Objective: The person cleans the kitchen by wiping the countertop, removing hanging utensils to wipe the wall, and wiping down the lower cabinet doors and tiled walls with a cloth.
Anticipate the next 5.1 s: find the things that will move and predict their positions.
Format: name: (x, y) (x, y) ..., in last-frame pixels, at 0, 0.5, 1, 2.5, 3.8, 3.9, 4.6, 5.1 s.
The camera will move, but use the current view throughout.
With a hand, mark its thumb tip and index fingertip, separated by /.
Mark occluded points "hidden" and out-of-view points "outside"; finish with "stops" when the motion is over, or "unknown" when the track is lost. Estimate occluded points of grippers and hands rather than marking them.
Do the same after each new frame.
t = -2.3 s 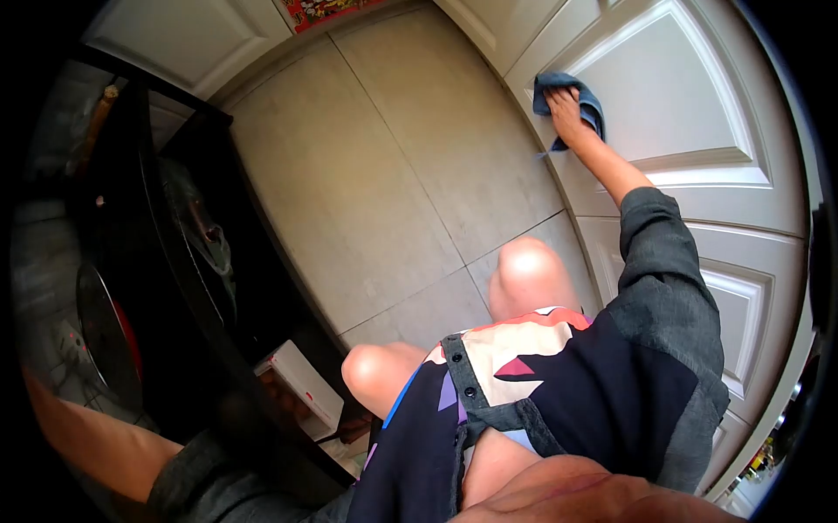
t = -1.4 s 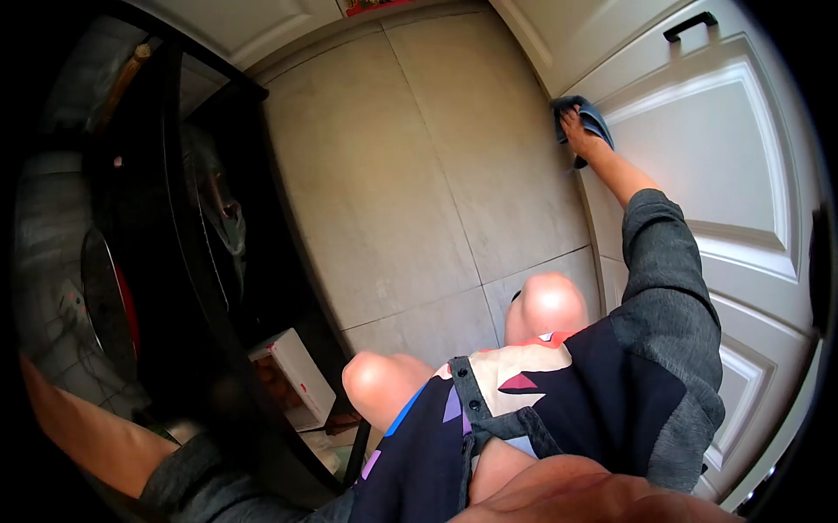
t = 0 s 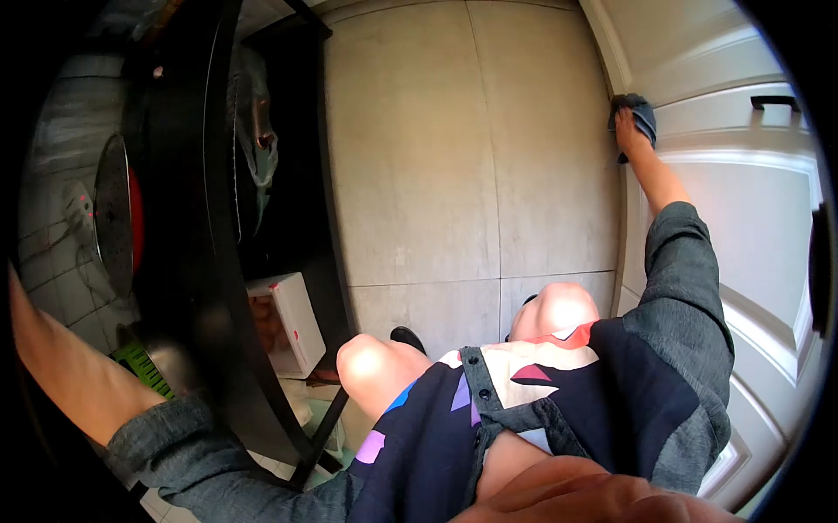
blue cleaning cloth: hidden hidden hidden (666, 158) (756, 385) (758, 378) (723, 319) (641, 275)

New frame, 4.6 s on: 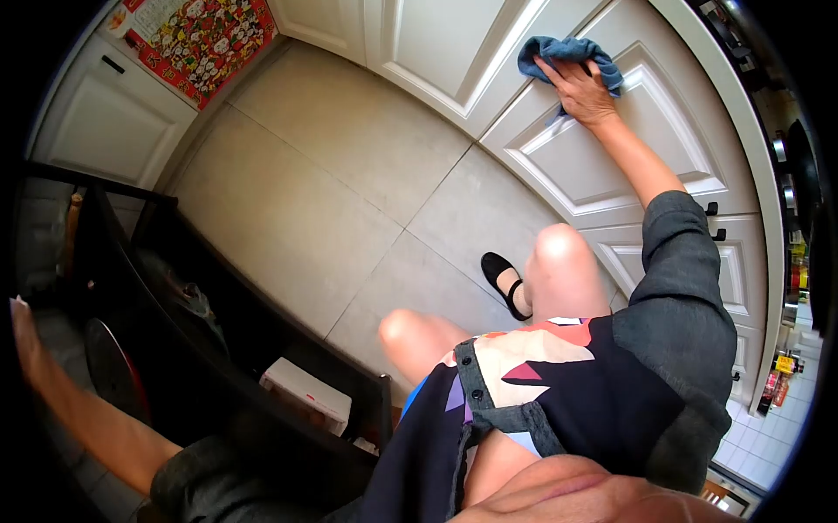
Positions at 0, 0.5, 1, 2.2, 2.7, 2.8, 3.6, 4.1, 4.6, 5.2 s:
blue cleaning cloth: (568, 61) (510, 123) (519, 128) (693, 115) (729, 187) (723, 184) (631, 111) (549, 113) (522, 122) (502, 127)
right hand: (562, 81)/(539, 58) (509, 143)/(495, 132) (518, 147)/(503, 135) (678, 127)/(687, 96) (713, 171)/(739, 169) (703, 170)/(727, 161) (616, 116)/(602, 85) (538, 117)/(516, 99) (508, 132)/(491, 120) (488, 134)/(469, 126)

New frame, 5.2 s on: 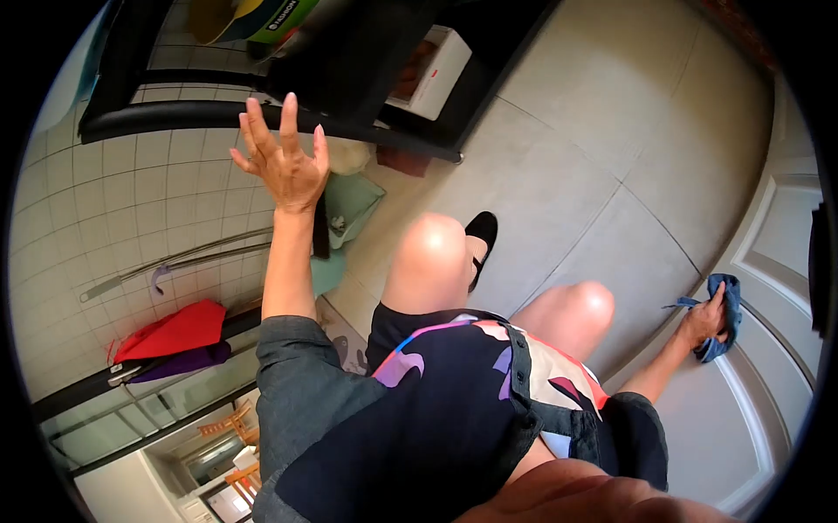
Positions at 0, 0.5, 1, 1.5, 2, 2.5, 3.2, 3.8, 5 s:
blue cleaning cloth: (720, 314) (706, 315) (335, 15) outside (493, 77) (692, 345) (676, 503) outside outside
left hand: (322, 125)/(297, 94) (263, 88)/(184, 119) (261, 84)/(207, 95) (263, 86)/(207, 89) (267, 85)/(250, 58) (270, 102)/(258, 75) (271, 97)/(263, 73) (270, 102)/(262, 84) (265, 121)/(265, 92)
right hand: (716, 297)/(725, 280) (707, 302)/(716, 282) (360, 29)/(346, 11) outside (516, 44)/(505, 35) (705, 389)/(723, 359) (683, 494)/(707, 501) outside (579, 519)/outside

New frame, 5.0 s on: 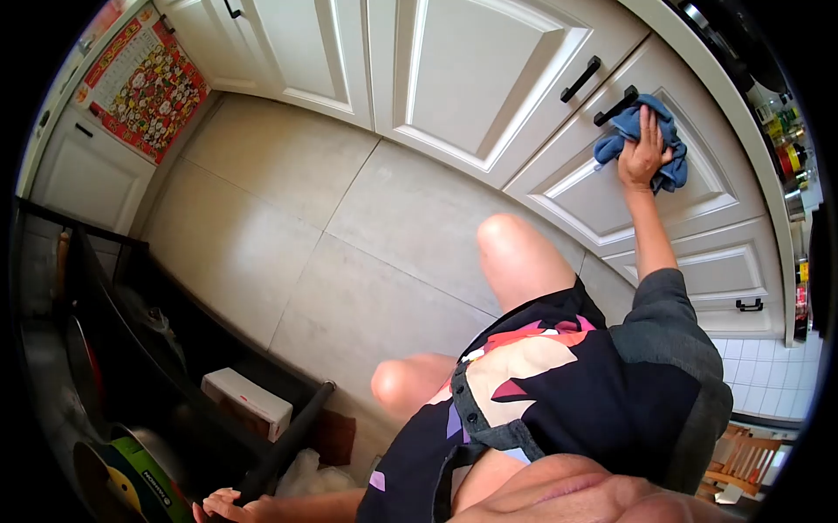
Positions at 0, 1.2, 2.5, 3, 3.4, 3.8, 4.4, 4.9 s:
blue cleaning cloth: (644, 140) (462, 84) (485, 115) (487, 113) (520, 93) (578, 71) (674, 165) (632, 138)
right hand: (624, 127)/(642, 101) (448, 93)/(420, 85) (480, 122)/(451, 109) (486, 120)/(455, 107) (517, 98)/(489, 79) (566, 68)/(565, 34) (695, 165)/(713, 156) (637, 132)/(680, 129)

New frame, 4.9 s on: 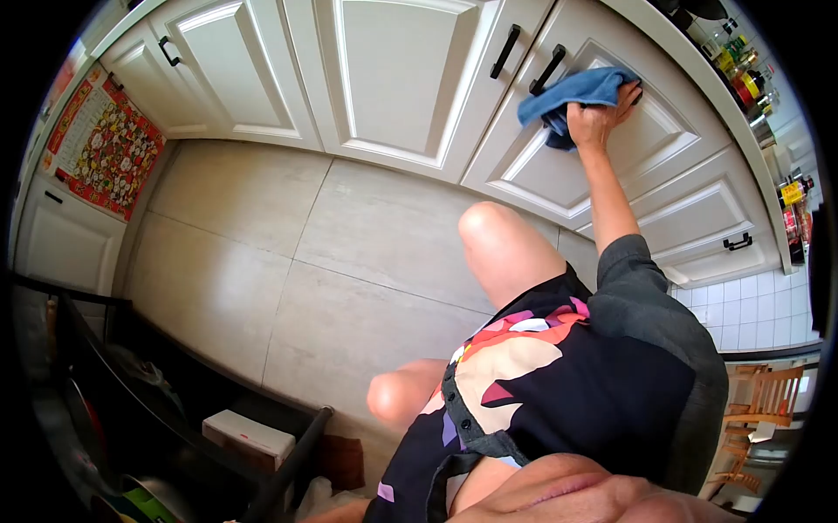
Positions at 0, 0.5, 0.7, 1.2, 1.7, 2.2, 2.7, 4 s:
blue cleaning cloth: (574, 98) (677, 137) (654, 102) (684, 143) (573, 105) (530, 165) (512, 189) (419, 164)
left hand: (201, 521)/outside (195, 508)/(189, 513) (195, 505)/(189, 510) (193, 500)/(189, 504) (193, 505)/(190, 508) (194, 516)/(194, 519) outside outside
right hand: (578, 90)/(622, 76) (689, 112)/(710, 115) (649, 78)/(679, 74) (682, 120)/(707, 120) (570, 99)/(579, 83) (530, 164)/(517, 150) (511, 194)/(490, 185) (413, 173)/(396, 165)

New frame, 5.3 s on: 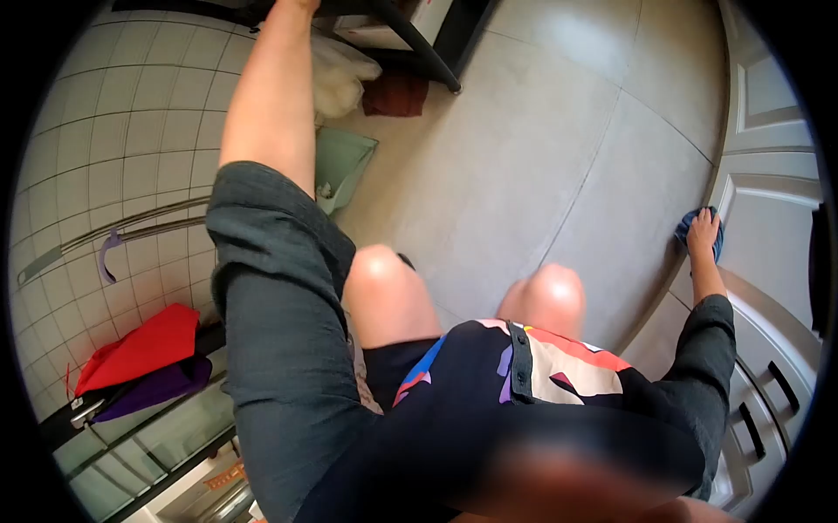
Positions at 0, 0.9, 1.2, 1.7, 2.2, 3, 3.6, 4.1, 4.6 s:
blue cleaning cloth: (698, 231) (514, 65) (399, 46) (390, 76) (344, 15) (550, 142) (778, 239) (742, 278) (741, 469)
left hand: outside outside outside (308, 40)/(294, 24) (339, 103)/(339, 93) (422, 168)/(429, 157) (502, 241)/(515, 239) (539, 268)/(549, 265) (539, 318)/(549, 317)
right hand: (694, 225)/(698, 219) (526, 43)/(523, 39) (398, 32)/(422, 15) (386, 46)/(391, 35) (307, 19)/(303, 11) (569, 134)/(568, 106) (769, 257)/(774, 236) (734, 290)/(738, 281) (708, 495)/(733, 479)

